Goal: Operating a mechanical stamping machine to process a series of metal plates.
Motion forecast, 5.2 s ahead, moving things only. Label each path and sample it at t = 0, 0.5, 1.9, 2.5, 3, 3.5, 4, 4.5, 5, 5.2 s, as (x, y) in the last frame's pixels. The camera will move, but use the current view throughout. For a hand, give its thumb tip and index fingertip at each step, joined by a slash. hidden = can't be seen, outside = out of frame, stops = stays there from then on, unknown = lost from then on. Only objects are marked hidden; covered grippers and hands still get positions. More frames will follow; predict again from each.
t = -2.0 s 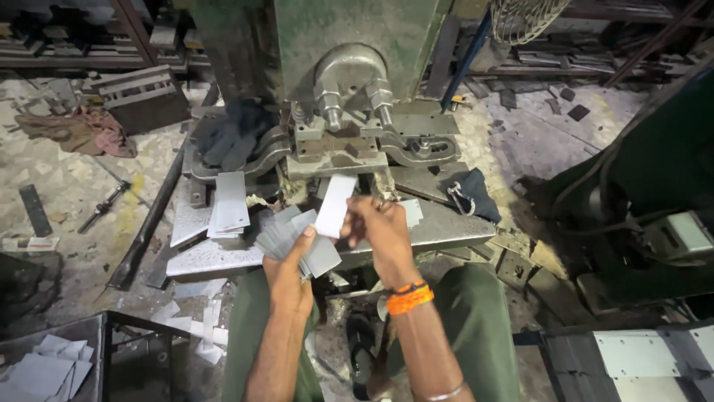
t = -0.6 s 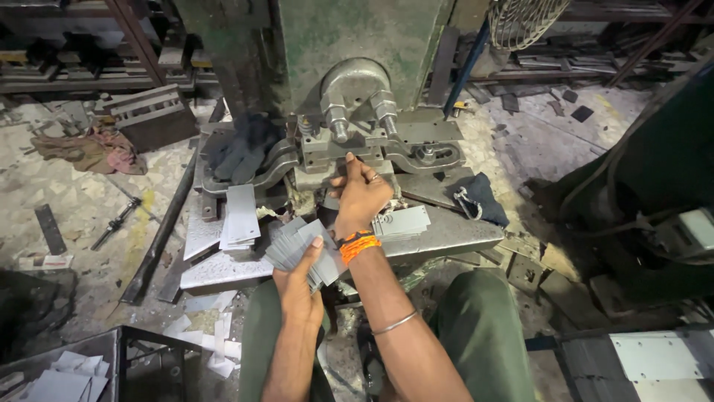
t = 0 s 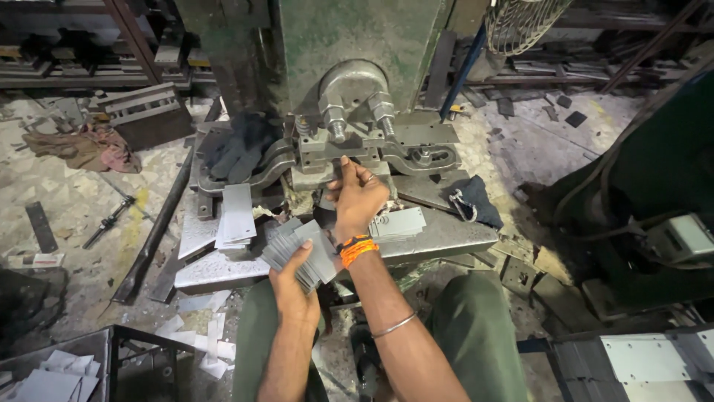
rectangular metal plate: (347, 157) (345, 158) (400, 218) (400, 218) (400, 218) (400, 218) (400, 218) hidden hidden hidden
rectangular metal plate: (317, 250) (315, 245) (331, 240) (333, 158) (343, 154) (342, 154) (345, 161) (385, 218) (399, 221) (399, 221)
rectangular metal plate: hidden hidden hidden (317, 247) (316, 247) (315, 247) (318, 247) (317, 245) (325, 242) (333, 242)
left hand: (309, 248)/(294, 234) (303, 247)/(291, 231) (320, 252)/(302, 232) (314, 249)/(298, 231) (313, 249)/(296, 233) (306, 251)/(299, 233) (303, 255)/(292, 237) (306, 255)/(298, 225) (314, 252)/(295, 233) (323, 254)/(304, 235)
right hand: (345, 157)/(340, 166) (345, 157)/(338, 166) (363, 230)/(360, 241) (339, 164)/(334, 166) (340, 153)/(338, 162) (339, 158)/(334, 165) (344, 160)/(339, 164) (394, 224)/(389, 226) (391, 222)/(391, 233) (341, 237)/(339, 243)

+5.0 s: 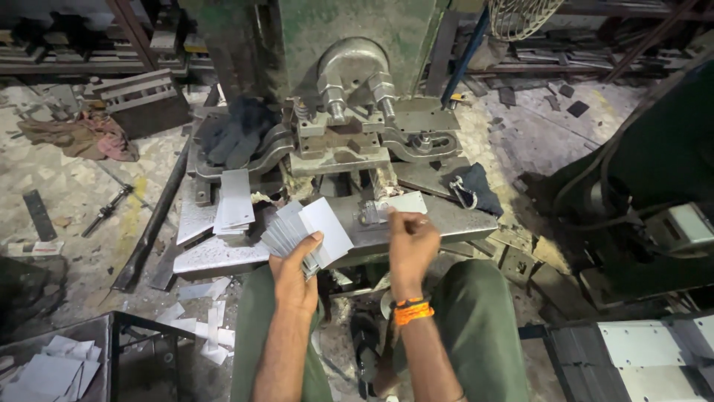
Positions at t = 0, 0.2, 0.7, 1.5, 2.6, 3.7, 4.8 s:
rectangular metal plate: (327, 228) (335, 229) (337, 146) (348, 145) (347, 143) (349, 150) (405, 207)
rectangular metal plate: hidden hidden (318, 232) (312, 229) (313, 234) (315, 232) (333, 230)
right hand: (393, 210)/(393, 221) (343, 223)/(341, 229) (341, 153)/(340, 154) (346, 148)/(342, 156) (343, 147)/(336, 156) (350, 147)/(347, 154) (348, 221)/(344, 231)

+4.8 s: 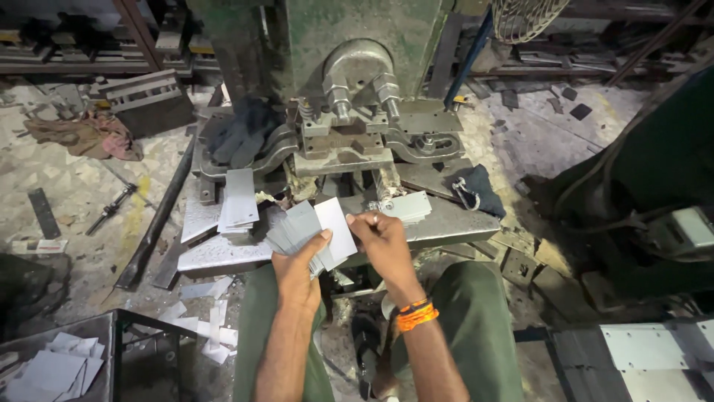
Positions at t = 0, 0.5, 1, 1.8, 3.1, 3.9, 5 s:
fanned stack of metal blanks: (305, 236) (302, 237) (303, 235) (304, 235) (318, 238) (347, 247) (348, 250)
rectangular metal plate: (336, 228) (352, 161) (354, 141) (350, 139) (410, 209) hidden hidden
left hand: (326, 236)/(307, 218) (306, 238)/(305, 213) (307, 239)/(307, 216) (310, 238)/(307, 213) (329, 242)/(323, 217) (361, 251)/(360, 231) (364, 254)/(361, 233)
right hand: (351, 219)/(347, 228) (352, 169)/(347, 167) (349, 142)/(348, 147) (346, 140)/(340, 148) (423, 218)/(421, 226) (396, 211)/(412, 193) (403, 221)/(396, 206)

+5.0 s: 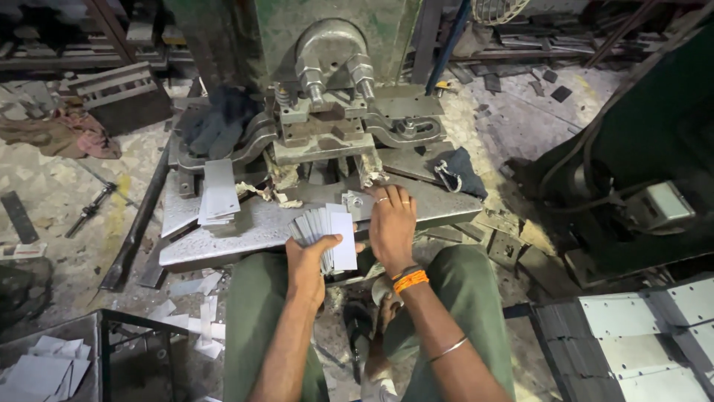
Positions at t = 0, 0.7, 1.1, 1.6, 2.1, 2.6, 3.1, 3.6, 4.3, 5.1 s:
fanned stack of metal blanks: (324, 236) (324, 235) (312, 231) (304, 232) (306, 231) stops
stack of punched metal plates: (371, 204) (368, 204) (374, 215) (383, 212) (384, 195) (386, 197) (395, 195) (411, 166) stops
left hand: (339, 239)/(336, 218) (340, 240)/(341, 221) (326, 235)/(324, 215) (314, 233)/(313, 207) stops
right hand: (378, 205)/(371, 190) (361, 227)/(368, 189) (375, 241)/(359, 209) (395, 219)/(388, 198) (382, 205)/(383, 183) (389, 206)/(389, 189) (410, 203)/(406, 189) (424, 166)/(408, 147) (418, 179)/(410, 158) (379, 206)/(383, 202)

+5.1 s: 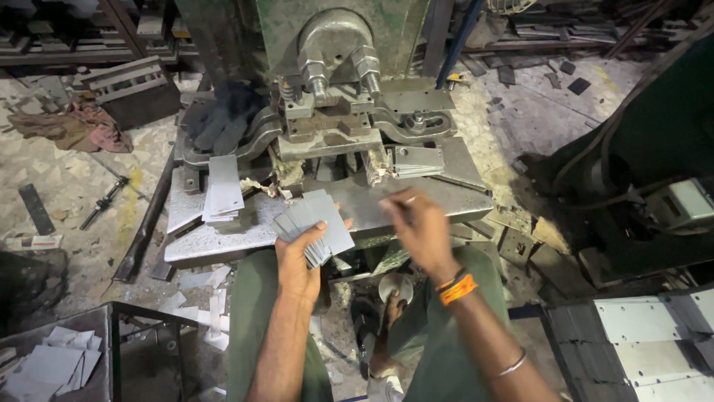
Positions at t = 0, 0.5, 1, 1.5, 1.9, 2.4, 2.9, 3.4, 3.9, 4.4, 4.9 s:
fanned stack of metal blanks: (314, 227) (300, 223) (283, 222) (284, 220) (286, 221) (286, 222) (284, 223) (278, 225) (287, 228) stops
rectangular metal plate: (331, 224) (325, 216) (326, 141) (333, 123) (333, 124) (331, 124) (331, 132) (330, 144) (414, 158) stops
rectangular metal plate: hidden hidden (301, 207) (301, 205) (303, 206) (301, 208) (299, 208) (294, 210) (322, 212) (329, 134) (338, 123)
left hand: (321, 232)/(320, 204) (317, 225)/(300, 204) (299, 223)/(280, 204) (301, 222)/(281, 204) (300, 222)/(281, 204) (300, 223)/(282, 204) (297, 223)/(284, 206) (286, 227)/(273, 211) (308, 224)/(289, 208) (264, 215)/(287, 202) (265, 213)/(288, 200)
right hand: (384, 204)/(388, 200) (332, 210)/(335, 212) (338, 152)/(330, 152) (327, 126)/(326, 131) (329, 125)/(326, 136) (328, 127)/(323, 135) (326, 128)/(323, 134) (337, 156)/(339, 165) (348, 205)/(344, 225) (335, 144)/(335, 144) (330, 124)/(328, 131)

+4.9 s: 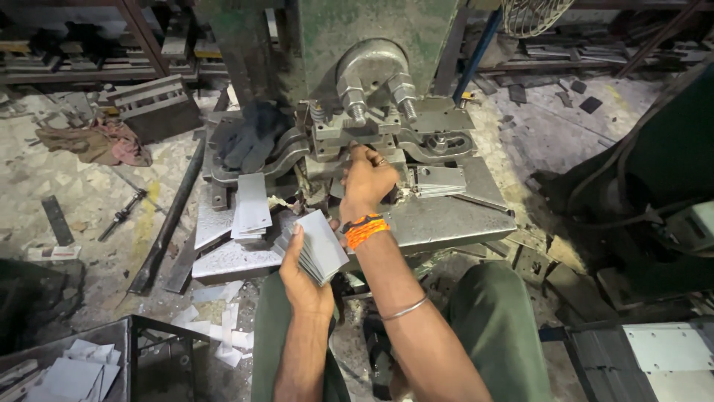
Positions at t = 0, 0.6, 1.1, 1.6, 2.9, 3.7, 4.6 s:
rectangular metal plate: (363, 143) (360, 143) (360, 151) (367, 173) (441, 175) stops
rectangular metal plate: (322, 242) (321, 242) (326, 236) (325, 232) (357, 144) (349, 146) (348, 148)
left hand: (294, 232)/(315, 218) (290, 237)/(313, 218) (322, 242)/(306, 212) stops
right hand: (355, 144)/(353, 151) (355, 145)/(351, 156) (356, 147)/(350, 154) (376, 188)/(373, 194) (350, 144)/(350, 151) (355, 154)/(352, 156) (351, 149)/(348, 156)

